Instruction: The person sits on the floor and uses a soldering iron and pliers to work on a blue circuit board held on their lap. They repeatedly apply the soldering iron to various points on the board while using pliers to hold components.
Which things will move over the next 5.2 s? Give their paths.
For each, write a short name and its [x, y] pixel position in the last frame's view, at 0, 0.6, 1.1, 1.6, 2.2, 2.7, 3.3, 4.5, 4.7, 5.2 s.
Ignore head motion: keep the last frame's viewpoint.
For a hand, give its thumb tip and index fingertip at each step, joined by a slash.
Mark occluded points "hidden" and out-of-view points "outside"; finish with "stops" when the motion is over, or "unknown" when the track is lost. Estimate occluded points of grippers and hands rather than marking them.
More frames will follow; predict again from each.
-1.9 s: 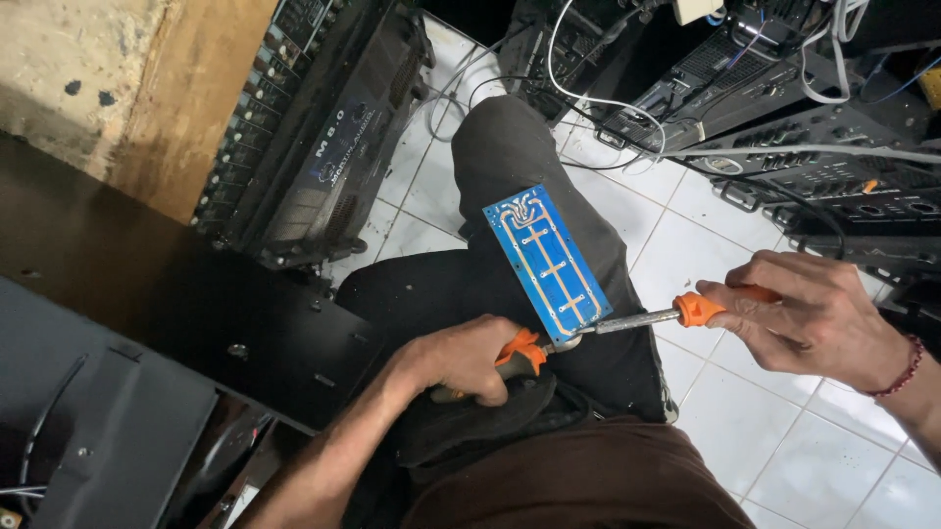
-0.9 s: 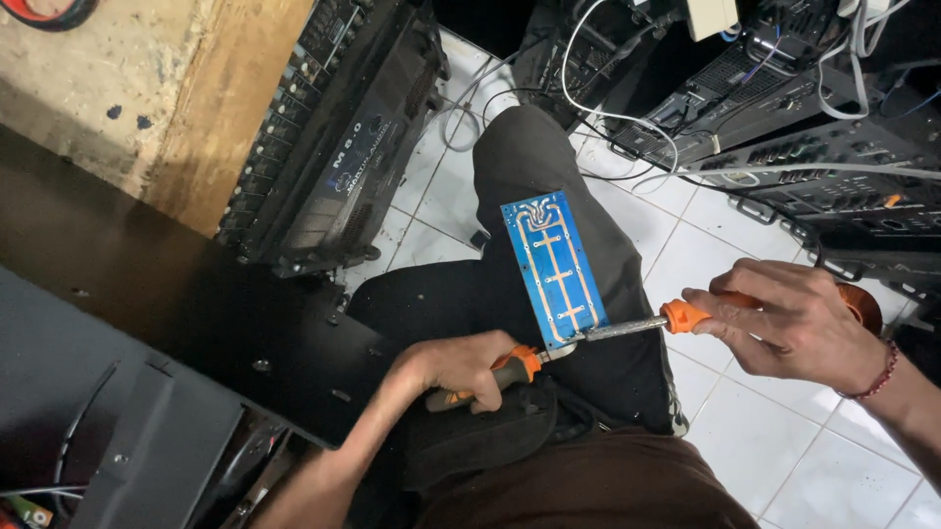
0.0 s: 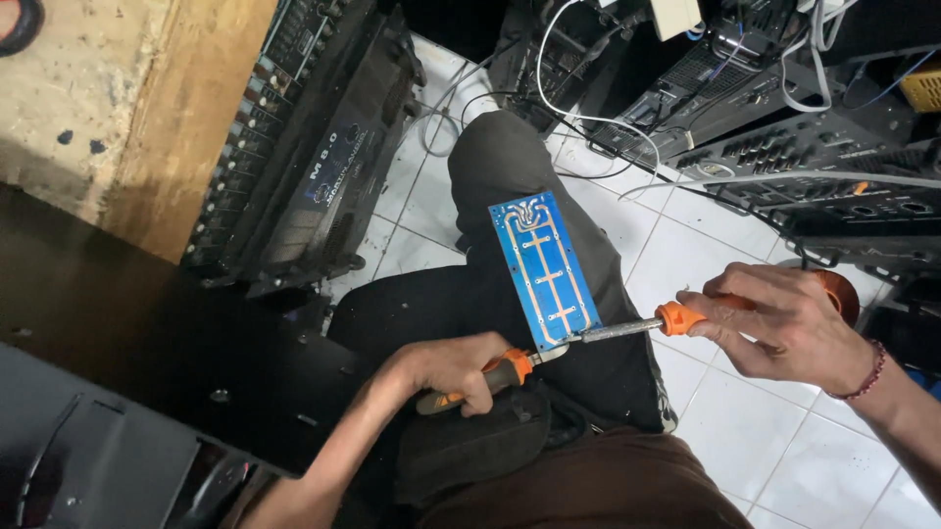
blue circuit board: [544, 269] [535, 271] [534, 258] [528, 280] [544, 277] [554, 298] [562, 299] [558, 306] [554, 333] [535, 367]
orange soldering iron: [673, 319] [675, 319] [691, 302] [618, 245] [602, 221] [610, 230] [619, 218] [598, 234] [589, 264] [567, 318]
orange-handled pliers: [510, 367] [512, 359] [522, 338] [518, 360] [520, 378] [522, 382] [527, 365] [515, 380] [515, 408] [508, 407]
left hand: [479, 412]/[484, 398] [475, 410]/[479, 382] [492, 375]/[505, 351] [499, 394]/[504, 370] [508, 414]/[508, 394] [502, 402]/[508, 375] [498, 366]/[502, 344] [495, 391]/[494, 302] [498, 435]/[501, 332] [463, 433]/[483, 359]
right hand: [694, 329]/[679, 300] [696, 327]/[680, 300] [712, 313]/[700, 281] [608, 281]/[648, 286] [567, 273]/[570, 262] [573, 291]/[581, 286] [581, 282]/[590, 279] [572, 296]/[586, 293] [568, 328]/[580, 322] [558, 359]/[578, 358]

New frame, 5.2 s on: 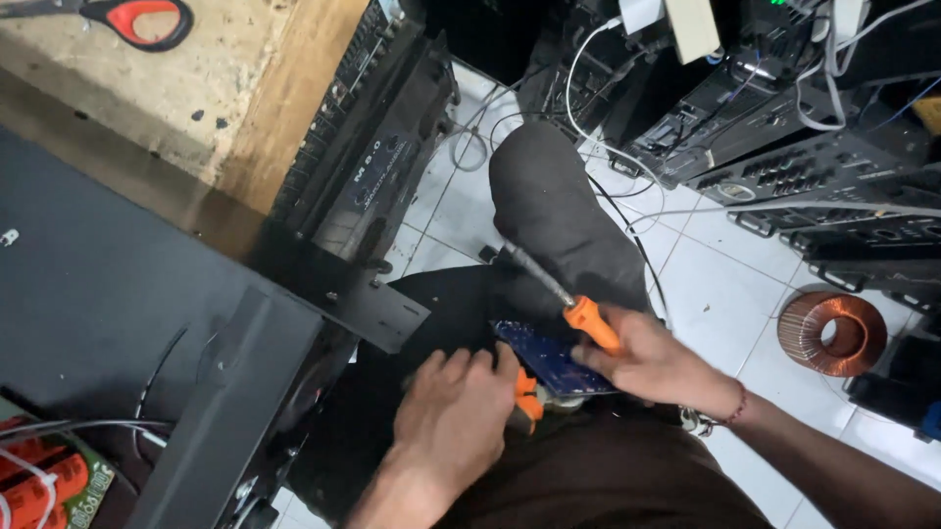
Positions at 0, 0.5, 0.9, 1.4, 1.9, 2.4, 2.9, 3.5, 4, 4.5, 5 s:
blue circuit board: [553, 359] [531, 362] [522, 357] [532, 355] [534, 354] [534, 354] [535, 352] [538, 356] [545, 356] stops
orange soldering iron: [584, 314] [653, 376] [647, 387] [663, 390] [665, 391] [663, 392] [660, 392] [672, 396] [696, 418] [707, 420] [708, 416]
orange-handled pliers: [526, 394] [485, 402] [478, 401] [492, 397] [494, 396] [493, 396] [493, 394] [499, 397] [511, 399] stops
left hand: [484, 416]/[504, 349] [448, 399]/[461, 386] [441, 387]/[460, 368] [452, 395]/[467, 359] [453, 389]/[468, 368] [461, 384]/[470, 366] [450, 383]/[467, 362] [464, 381]/[476, 365] [477, 388]/[484, 370] stops
right hand: [575, 353]/[594, 352] [681, 386]/[655, 353] [676, 393]/[672, 370] [693, 398]/[691, 377] [693, 398]/[694, 378] [690, 398]/[686, 379] [681, 400]/[680, 372] [699, 405]/[692, 376] [732, 434]/[731, 394] [758, 436]/[751, 401] [748, 438]/[749, 393]

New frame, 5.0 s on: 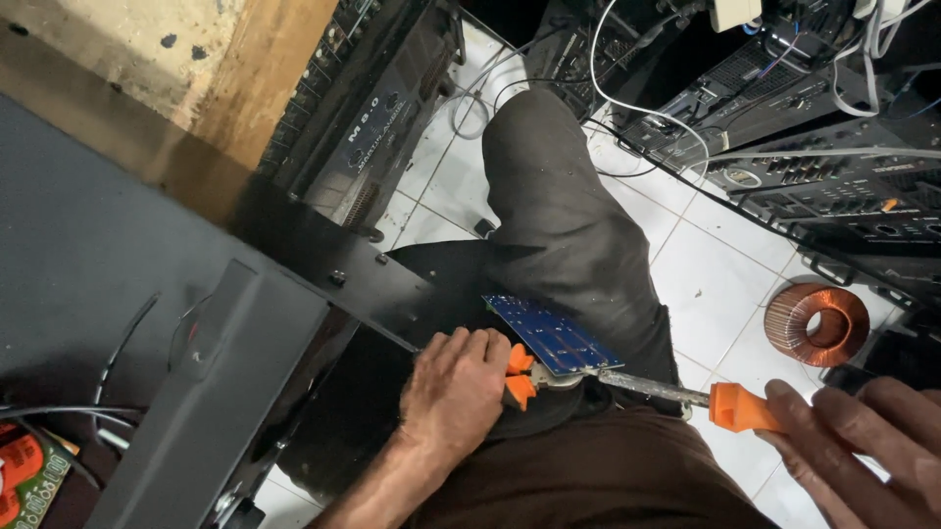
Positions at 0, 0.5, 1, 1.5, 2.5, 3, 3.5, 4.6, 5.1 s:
blue circuit board: [553, 335] [531, 326] [527, 318] [550, 305] [586, 268] [560, 243] [551, 242] [561, 261] [582, 296]
orange soldering iron: [729, 406] [686, 388] [700, 386] [723, 349] [668, 267] [648, 203] [615, 201] [604, 201] [635, 277]
orange-handled pliers: [519, 375] [488, 365] [490, 355] [535, 340] [540, 306] [484, 448] outside hidden [505, 351]
left hand: [478, 362]/[492, 342] [442, 376]/[466, 343] [446, 349]/[460, 318] [494, 333]/[517, 314] [521, 313]/[531, 289] [543, 353]/[542, 331] outside unknown
right hand: [770, 430]/[777, 384] [733, 414]/[734, 367] [734, 408]/[748, 368] [765, 385]/[764, 346] [636, 304]/[645, 299] [613, 245]/[627, 249] [604, 239]/[651, 273] [605, 244]/[637, 257] [649, 299]/[697, 309]

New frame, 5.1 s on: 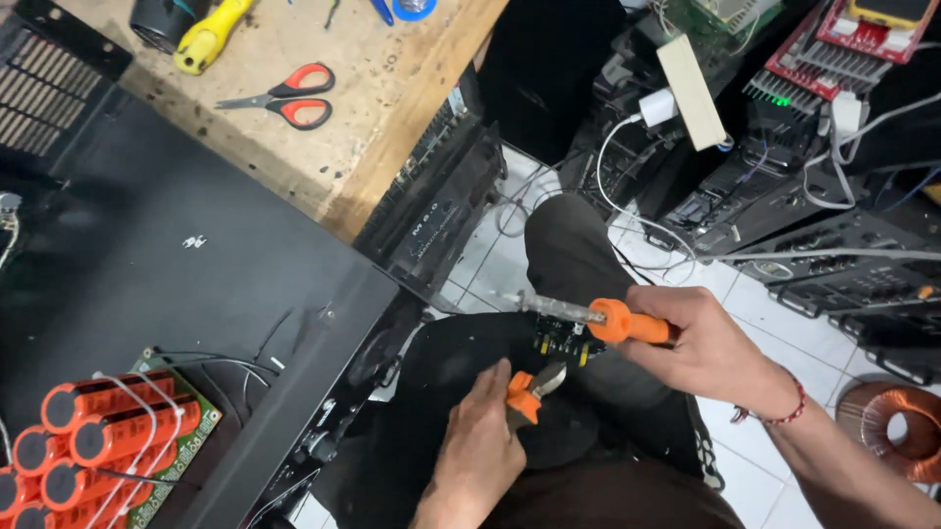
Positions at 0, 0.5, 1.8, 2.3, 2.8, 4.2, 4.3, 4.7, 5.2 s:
blue circuit board: [569, 335] [573, 359] [553, 363] [578, 342] [579, 357] [538, 395] [550, 385] [551, 381] [550, 374]
orange soldering iron: [609, 320] [596, 345] [580, 366] [616, 381] [647, 390] [609, 333] [620, 332] [654, 385] [674, 441]
orange-handled pliers: [522, 397] [529, 385] [532, 400] [536, 392] [539, 418] [507, 433] [520, 412] [508, 409] [517, 406]
left hand: [501, 425]/[504, 363] [524, 410]/[540, 394] [535, 421]/[507, 421] [523, 403]/[521, 396] [508, 422]/[518, 414] [471, 421]/[476, 421] [497, 406]/[493, 402] [478, 398]/[497, 394] [483, 377]/[492, 387]
right hand: [622, 338]/[656, 344] [623, 342]/[660, 349] [617, 356]/[632, 359] [612, 385]/[653, 383] [667, 411]/[654, 391] [613, 358]/[620, 357] [624, 358]/[628, 353] [675, 405]/[663, 379] [701, 457]/[689, 421]

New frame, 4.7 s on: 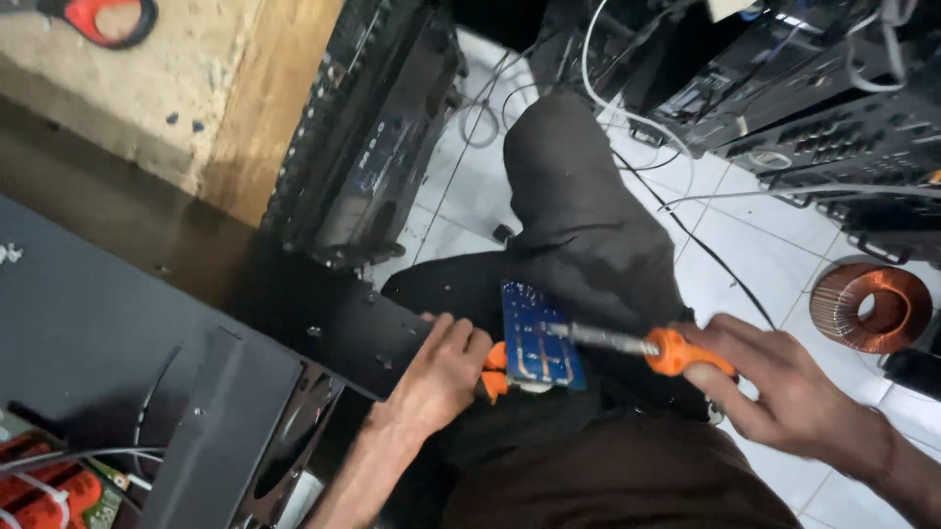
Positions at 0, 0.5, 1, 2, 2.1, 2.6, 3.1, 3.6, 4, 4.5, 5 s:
blue circuit board: [540, 336] [539, 335] [542, 335] [537, 334] [537, 334] [535, 331] [534, 330] [561, 246] [559, 245] [558, 234] [559, 236]
orange soldering iron: [666, 351] [685, 405] [684, 405] [683, 406] [683, 404] [678, 400] [671, 398] [747, 327] [607, 243] [611, 210] [621, 231]
orange-handled pliers: [494, 370] [504, 372] [508, 372] [504, 371] [502, 370] [500, 366] [498, 365] [542, 311] [545, 308] [500, 482] outside
left hand: [459, 362]/[480, 356] [462, 343]/[473, 353] [468, 341]/[475, 350] [469, 338]/[478, 353] [466, 336]/[477, 350] [461, 330]/[472, 348] [469, 330]/[472, 339] [520, 283]/[525, 285] [523, 291]/[533, 279] [514, 483]/[515, 475] outside
right hand: [693, 376]/[677, 343] [717, 422]/[704, 385] [707, 417]/[708, 395] [711, 414]/[705, 387] [710, 414]/[703, 385] [710, 411]/[701, 384] [700, 406]/[697, 386] [753, 342]/[777, 327] [587, 265]/[616, 271] [588, 232]/[627, 265] [599, 251]/[618, 255]

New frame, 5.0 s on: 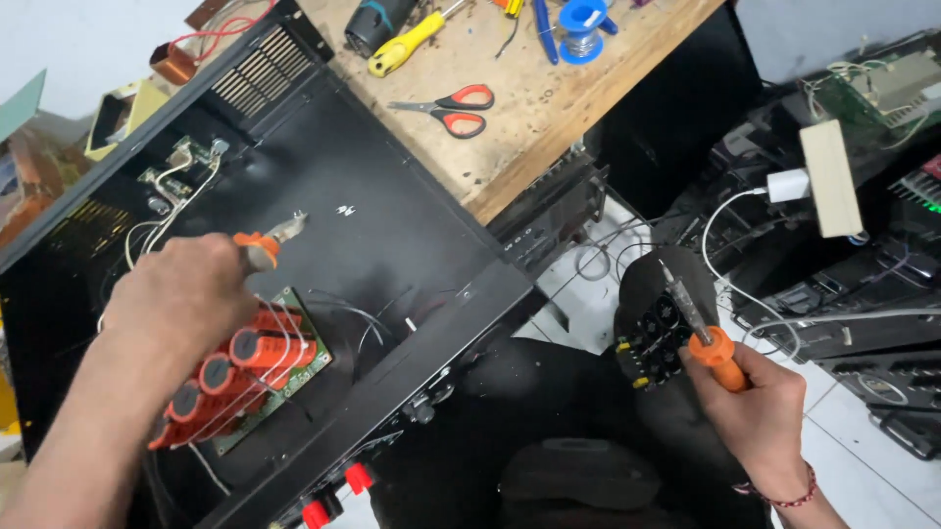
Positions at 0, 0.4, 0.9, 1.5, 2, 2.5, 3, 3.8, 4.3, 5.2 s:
blue circuit board: [656, 342] [657, 351] [645, 345] [650, 347] [678, 392] [655, 380] [640, 378] [715, 400] [719, 395] [693, 404]
orange soldering iron: [712, 347] [710, 353] [715, 339] [727, 254] [695, 270] [681, 261] [715, 335] [813, 320] [784, 316] [704, 322]
orange-handled pliers: [259, 250] [307, 234] [408, 336] [520, 449] [581, 367] [591, 392] [599, 402] [608, 442] [631, 442] [615, 441]
small metal terminal: [303, 216] [343, 219] hidden hidden hidden hidden hidden hidden hidden hidden
left hand: [221, 303]/[221, 293] [257, 248]/[276, 244] unknown
right hand: [690, 356]/[705, 366] [692, 363]/[703, 368] [691, 353]/[714, 374] [688, 308]/[750, 314] [684, 329]/[744, 322] [661, 307]/[690, 326] [676, 354]/[662, 327] [741, 350]/[727, 349] [731, 350]/[720, 346] [686, 362]/[674, 360]

